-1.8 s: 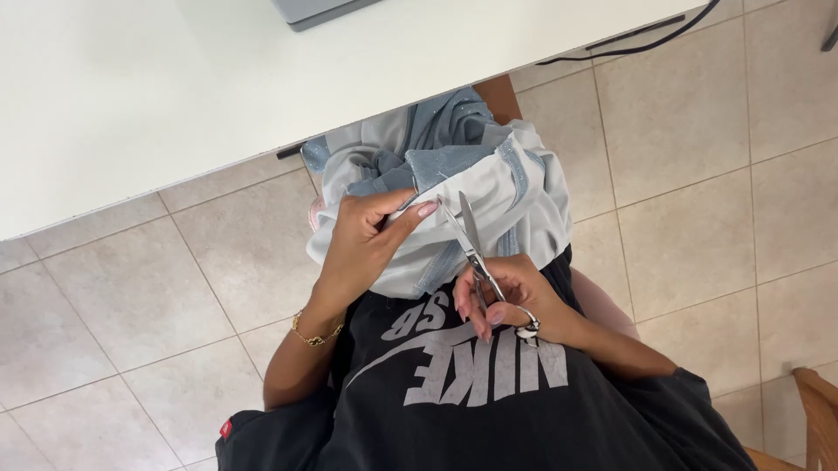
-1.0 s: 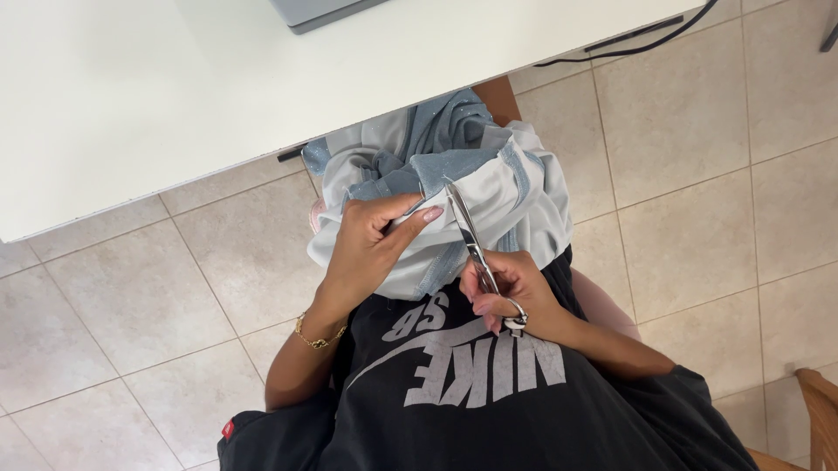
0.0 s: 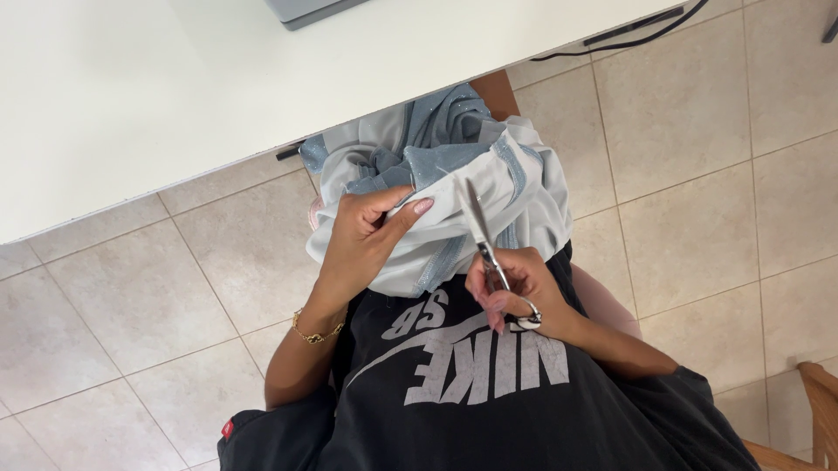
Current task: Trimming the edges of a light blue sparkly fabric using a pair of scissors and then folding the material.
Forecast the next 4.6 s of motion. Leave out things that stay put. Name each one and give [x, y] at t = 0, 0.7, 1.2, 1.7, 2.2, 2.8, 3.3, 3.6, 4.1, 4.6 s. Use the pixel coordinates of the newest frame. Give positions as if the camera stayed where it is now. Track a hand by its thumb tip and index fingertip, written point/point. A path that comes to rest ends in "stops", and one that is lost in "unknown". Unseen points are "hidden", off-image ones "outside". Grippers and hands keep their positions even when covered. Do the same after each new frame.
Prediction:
silver metal scissors: [484, 249] [487, 254] [490, 250] [496, 247] [495, 248] [506, 241] [515, 239] [546, 230] [507, 257] [515, 246]
left hand: [417, 205]/[434, 202] [411, 199]/[431, 196] [412, 199]/[428, 204] [406, 178]/[421, 190] [411, 197]/[422, 206] [419, 203]/[429, 212] [423, 207]/[434, 217] [417, 207]/[429, 217] [407, 196]/[424, 195] [410, 199]/[426, 205]
right hand: [485, 306]/[484, 300] [487, 308]/[487, 305] [490, 297]/[487, 298] [500, 299]/[492, 298] [500, 298]/[493, 299] [506, 290]/[499, 289] [517, 289]/[503, 288] [545, 272]/[525, 271] [516, 314]/[508, 314] [519, 300]/[507, 297]

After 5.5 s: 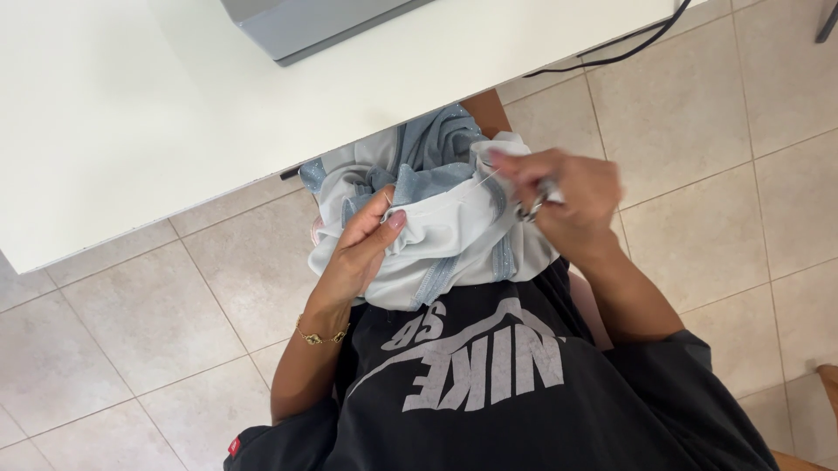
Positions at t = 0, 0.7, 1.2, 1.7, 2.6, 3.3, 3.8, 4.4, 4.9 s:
silver metal scissors: [540, 192] [525, 136] [553, 166] [498, 239] [488, 240] [486, 249] [485, 255] [494, 251] [490, 258]
left hand: [397, 215]/[419, 199] [437, 222]/[441, 196] [429, 193]/[437, 171] [432, 197]/[431, 172] [426, 203]/[431, 196] [416, 192]/[421, 204] [425, 195]/[426, 214] stops
right hand: [505, 165]/[515, 184] [486, 184]/[504, 157] [526, 233]/[512, 192] [512, 304]/[475, 274] [490, 299]/[466, 266] [493, 313]/[473, 288] [499, 317]/[475, 296] [502, 311]/[479, 286] [506, 314]/[480, 300]

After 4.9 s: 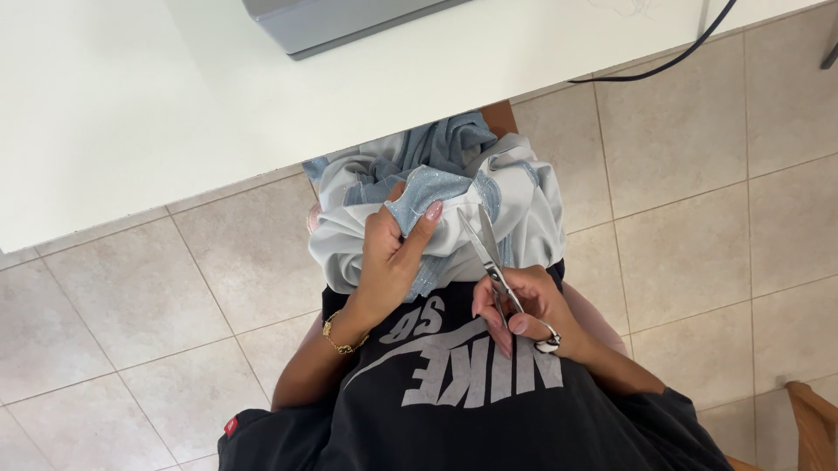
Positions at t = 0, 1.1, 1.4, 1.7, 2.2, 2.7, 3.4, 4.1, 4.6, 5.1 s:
silver metal scissors: [495, 272] [492, 270] [542, 258] [548, 253] [561, 216] outside [599, 139] [536, 159] [563, 191] [561, 202]
left hand: [432, 204]/[431, 229] [436, 207]/[432, 234] [436, 207]/[431, 235] [430, 204]/[430, 234] [421, 197]/[433, 214] [423, 191]/[415, 220] [426, 187]/[403, 220] [469, 217]/[449, 224] [465, 205]/[448, 226] [463, 208]/[447, 230]
right hand: [509, 331]/[482, 312] [495, 339]/[477, 308] [528, 311]/[509, 279] [501, 233]/[517, 227] [518, 188]/[526, 206] outside [545, 137]/[554, 134] [492, 189]/[512, 166] [487, 205]/[533, 206] [491, 203]/[533, 206]

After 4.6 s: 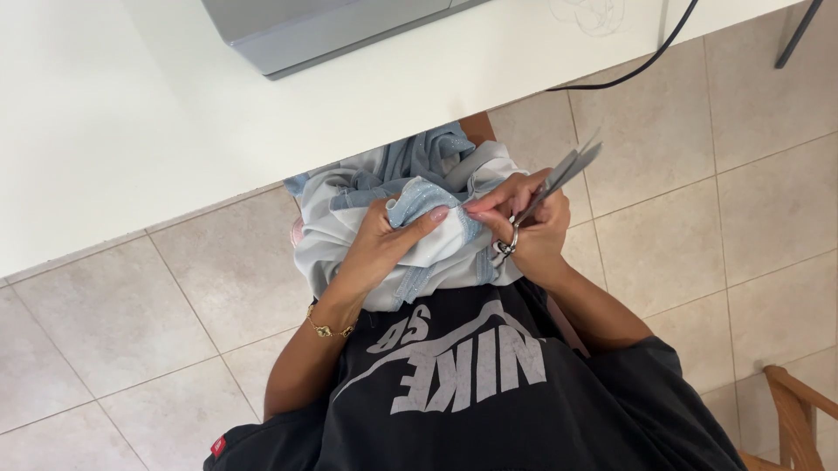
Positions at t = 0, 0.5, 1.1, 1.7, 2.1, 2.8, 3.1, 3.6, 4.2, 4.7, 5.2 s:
silver metal scissors: [542, 195] [541, 206] [492, 260] [488, 265] [488, 267] [488, 266] [486, 266] [491, 266] [490, 264] [535, 242] [530, 225]
left hand: [449, 213]/[433, 233] [446, 215]/[431, 238] [434, 200]/[422, 231] [432, 204]/[416, 234] [431, 204]/[418, 233] [433, 202]/[417, 235] [437, 202]/[417, 236] [438, 205]/[419, 238] [444, 208]/[418, 239] [441, 212]/[417, 241] [443, 216]/[419, 247]
right hand: [470, 211]/[514, 210] [474, 210]/[514, 210] [516, 332]/[462, 278] [512, 328]/[467, 294] [504, 330]/[463, 294] [504, 328]/[464, 293] [499, 329]/[462, 291] [500, 329]/[469, 286] [491, 329]/[465, 285] [492, 281]/[491, 249] [487, 206]/[503, 218]

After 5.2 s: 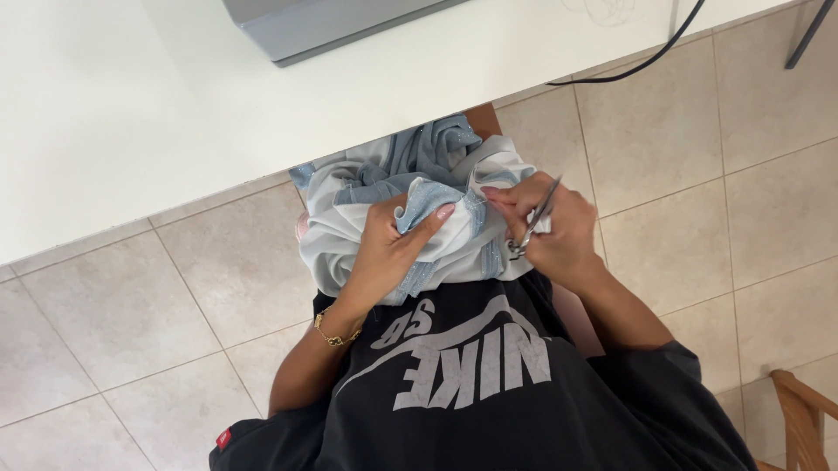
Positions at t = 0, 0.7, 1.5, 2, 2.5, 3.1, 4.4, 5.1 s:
silver metal scissors: [537, 218] [579, 147] [539, 258] [540, 253] [566, 234] [521, 207] [549, 150] [442, 273]
left hand: [449, 208]/[425, 239] [450, 212]/[431, 242] [435, 245]/[438, 263] [429, 236]/[436, 251] [435, 234]/[436, 241] [425, 224]/[397, 247] [372, 222]/[369, 206] [372, 230]/[370, 267]
right hand: [493, 199]/[510, 212] [528, 180]/[542, 139] [476, 229]/[496, 250] [476, 230]/[497, 244] [483, 224]/[508, 223] [452, 225]/[467, 186] [507, 169]/[527, 142] [446, 337]/[427, 301]

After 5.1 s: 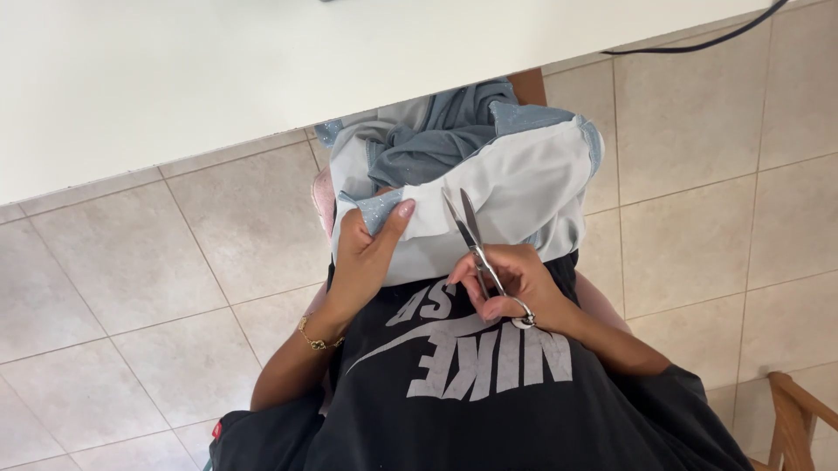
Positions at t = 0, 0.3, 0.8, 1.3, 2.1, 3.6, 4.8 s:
silver metal scissors: [477, 251] [476, 252] [483, 246] [487, 239] [474, 273] [494, 271] [477, 274]
left hand: [406, 198]/[401, 239] [402, 193]/[422, 210] [409, 189]/[432, 199] [424, 211]/[438, 219] [413, 217]/[422, 236] [416, 219]/[425, 243] [427, 214]/[435, 239]
right hand: [477, 319]/[456, 279] [479, 317]/[456, 281] [486, 311]/[462, 278] [479, 300]/[468, 270] [475, 341]/[462, 302] [493, 336]/[468, 302] [483, 343]/[464, 308]

